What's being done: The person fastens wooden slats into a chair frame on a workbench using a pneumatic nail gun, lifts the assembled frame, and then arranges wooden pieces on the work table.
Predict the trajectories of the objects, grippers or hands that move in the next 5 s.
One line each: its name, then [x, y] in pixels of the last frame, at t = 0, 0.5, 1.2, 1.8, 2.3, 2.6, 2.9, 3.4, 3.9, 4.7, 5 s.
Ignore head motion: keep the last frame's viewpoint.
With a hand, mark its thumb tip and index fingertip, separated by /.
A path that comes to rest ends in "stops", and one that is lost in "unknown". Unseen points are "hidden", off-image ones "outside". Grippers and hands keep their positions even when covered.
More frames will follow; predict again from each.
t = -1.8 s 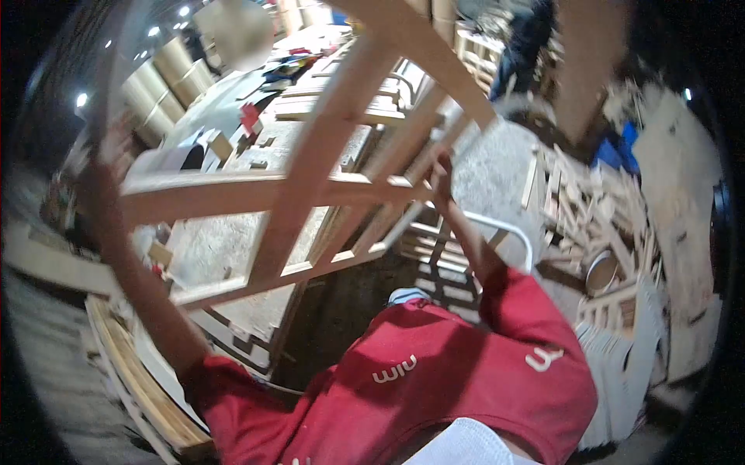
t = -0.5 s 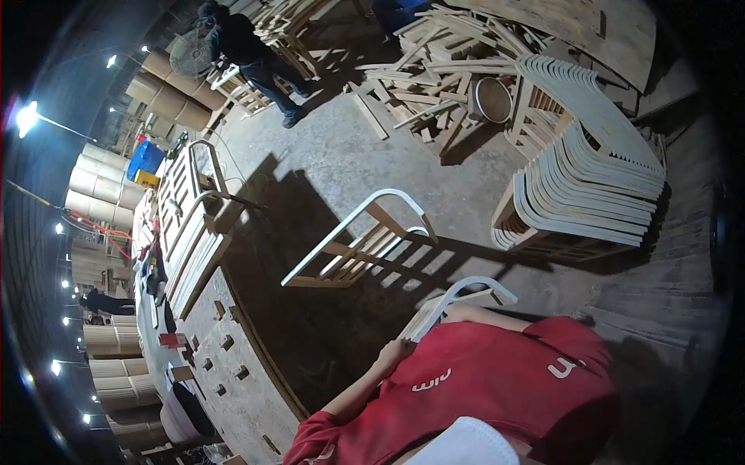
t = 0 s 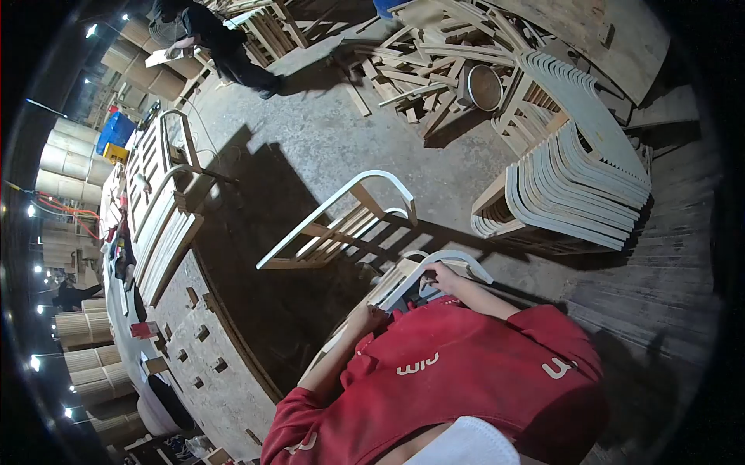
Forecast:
slatted wooden chair frame: [393, 287] [334, 256] [318, 224] [329, 205] [336, 202] [336, 202] [339, 205] [341, 218] [334, 231] [335, 243] [332, 235]
slatted wooden chair frame: [338, 229] [338, 229] [338, 229] [345, 222] [350, 228] [350, 232] [354, 233] [355, 236] [344, 241] [346, 241] [346, 232]
left hand: [387, 314]/[378, 314] [335, 264]/[330, 274] [304, 247]/[300, 240] [302, 243]/[292, 233] [321, 240]/[308, 215] [326, 229]/[312, 216] [320, 223]/[314, 218] [313, 241]/[310, 233] [305, 248]/[303, 236] [291, 262]/[289, 255] [280, 256]/[279, 252]
right hand: [422, 266]/[421, 268] [365, 223]/[370, 226] [352, 196]/[358, 197] [392, 192]/[389, 171] [393, 180]/[397, 179] [394, 182]/[400, 187] [404, 193]/[415, 184] [402, 205]/[413, 184] [396, 200]/[404, 188] [387, 209]/[396, 196] [373, 203]/[381, 191]

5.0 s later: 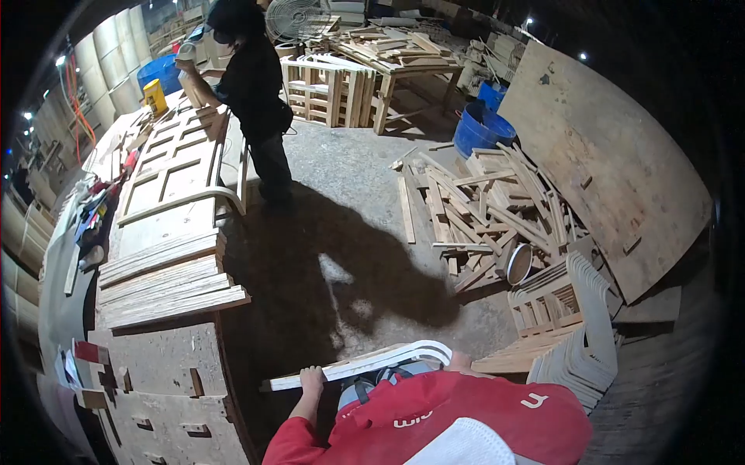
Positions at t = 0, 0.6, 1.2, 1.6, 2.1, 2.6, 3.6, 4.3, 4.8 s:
slatted wooden chair frame: [367, 367] [366, 310] [386, 241] [387, 232] [386, 233] [332, 263] stops
slatted wooden chair frame: [364, 359] [359, 306] [379, 242] [380, 236] [377, 233] [324, 247] stops
left hand: [319, 378]/[319, 372] [314, 342]/[309, 335] [339, 278]/[334, 275] [339, 265]/[336, 261] [401, 337]/[397, 330] [419, 400]/[416, 401] [439, 436]/[439, 435] outside outside
right hand: [444, 368]/[453, 358] [431, 298]/[434, 290] [432, 240]/[435, 234] [430, 236]/[433, 230] [431, 235]/[435, 225] [430, 343]/[427, 340] [385, 420]/[382, 418] [325, 457]/[322, 455] outside

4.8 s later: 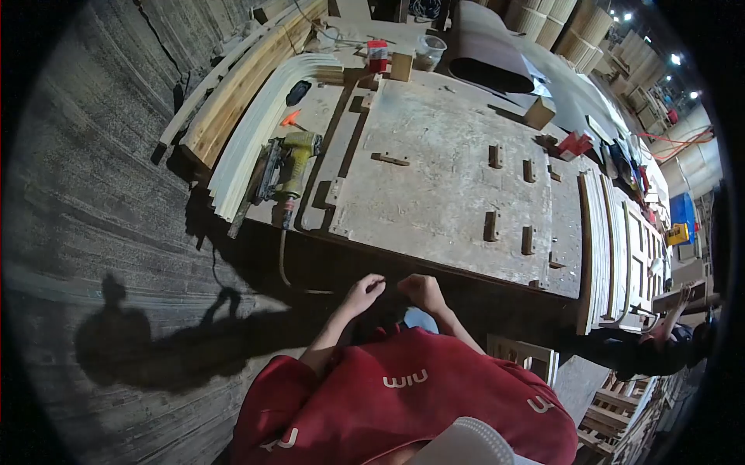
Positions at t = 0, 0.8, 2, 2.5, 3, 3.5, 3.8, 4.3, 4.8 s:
left hand: [383, 285]/[382, 279] [402, 198]/[403, 198] [228, 208]/[210, 206] [229, 205]/[211, 201] [229, 209]/[213, 203] [232, 215]/[212, 210] [230, 215]/[208, 208] [229, 209]/[204, 200] [233, 217]/[214, 213]
right hand: [403, 287]/[403, 285] [420, 206]/[423, 210] [393, 197]/[394, 212] [398, 197]/[395, 216] [390, 201]/[390, 213] stops

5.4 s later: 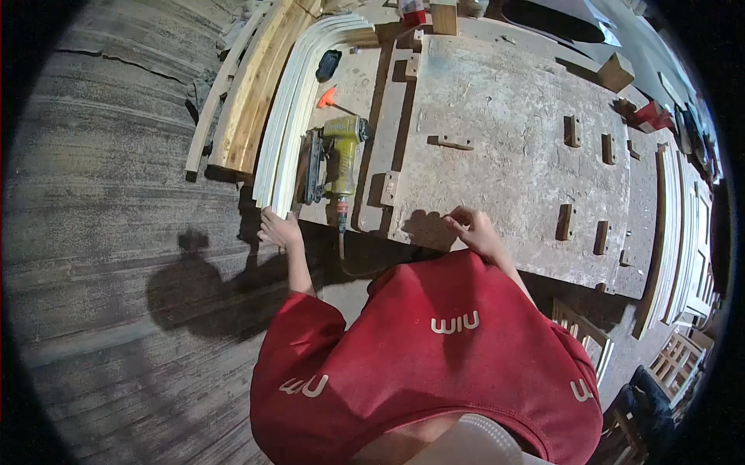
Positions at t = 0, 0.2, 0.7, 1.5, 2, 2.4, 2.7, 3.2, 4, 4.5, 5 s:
curved wooden strip: [292, 122] [291, 116] [297, 100] [302, 96] [404, 32] [544, 104] [532, 80] [427, 46] [428, 59] [424, 74] [425, 70]
curved wooden strip: [299, 123] [298, 117] [306, 101] [314, 95] [433, 29] [568, 122] [606, 148] [614, 162] [633, 169] stops
left hand: [289, 214]/[269, 209] [290, 198]/[271, 195] [291, 185]/[270, 174] [306, 195]/[284, 176] [401, 180]/[394, 165] [488, 193]/[484, 195] [478, 181]/[483, 186] [439, 162]/[436, 159] [434, 174]/[430, 166] [432, 177]/[429, 170] [428, 182]/[428, 176]
right hand: [449, 220]/[453, 220] [451, 221]/[453, 219] [456, 225]/[456, 219] [453, 227]/[453, 220] [444, 183]/[446, 165] [518, 171]/[525, 162] [564, 199]/[568, 190] [582, 204]/[592, 201] [620, 212]/[623, 207] [625, 223]/[630, 215] [625, 224]/[630, 214]

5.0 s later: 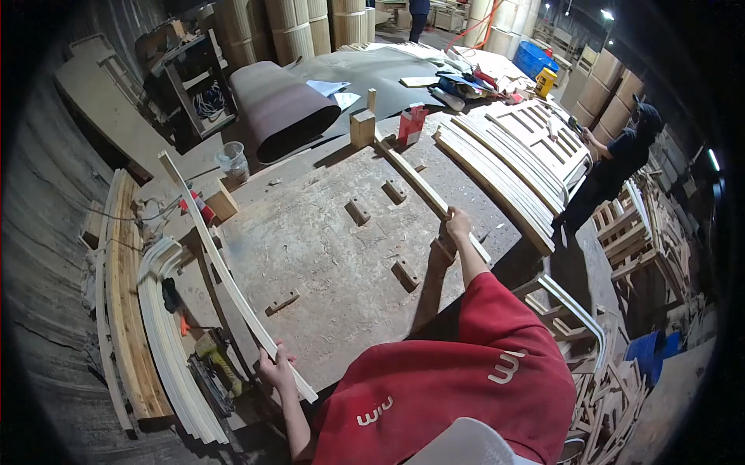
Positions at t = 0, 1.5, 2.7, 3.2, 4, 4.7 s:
curved wooden strip: [221, 270] [242, 296] [244, 302] stops
left hand: [280, 346]/[278, 342] [270, 344]/[254, 338] [269, 333]/[249, 327] [269, 336]/[253, 328] [286, 355]/[276, 335] [367, 325]/[372, 314]
right hand: [451, 220]/[448, 210] [362, 291]/[363, 289] [347, 306]/[348, 304] [362, 305]/[363, 303] [296, 334]/[271, 344] [387, 329]/[373, 336]

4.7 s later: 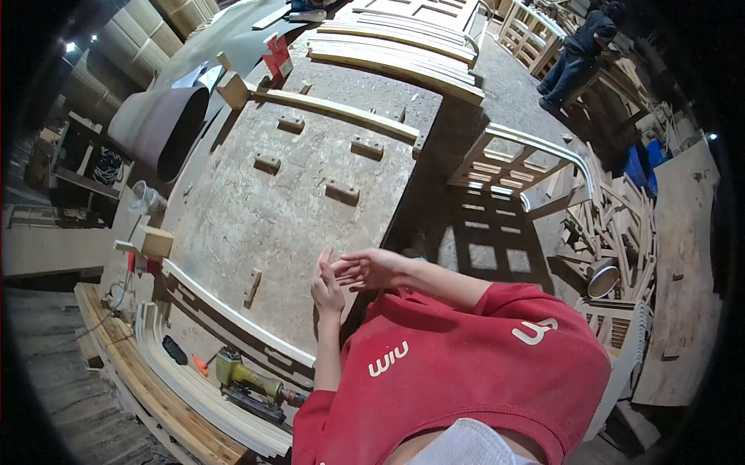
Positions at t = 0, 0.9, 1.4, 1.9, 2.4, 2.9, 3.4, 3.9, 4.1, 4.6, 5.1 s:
flat wooden plank: hidden [398, 70] [406, 64] [393, 89] [359, 199] [346, 251] [352, 246] [364, 223] stops
left hand: [324, 263]/[325, 249] [412, 146]/[405, 144] [426, 135]/[423, 132] [424, 117]/[411, 94] [369, 204]/[344, 187] [356, 253]/[326, 245] [357, 259]/[332, 251] [362, 255]/[337, 245] [360, 251]/[338, 245] [300, 249]/[285, 252] [251, 332]/[247, 339]
right hand: [343, 256]/[334, 271] [441, 83]/[439, 72] [445, 66]/[447, 63] [472, 63]/[472, 62] [382, 125]/[377, 120] [352, 175]/[350, 170] [362, 182]/[360, 178] [364, 154]/[360, 145] [371, 121]/[371, 116] [374, 137]/[371, 132] [378, 188]/[372, 181]

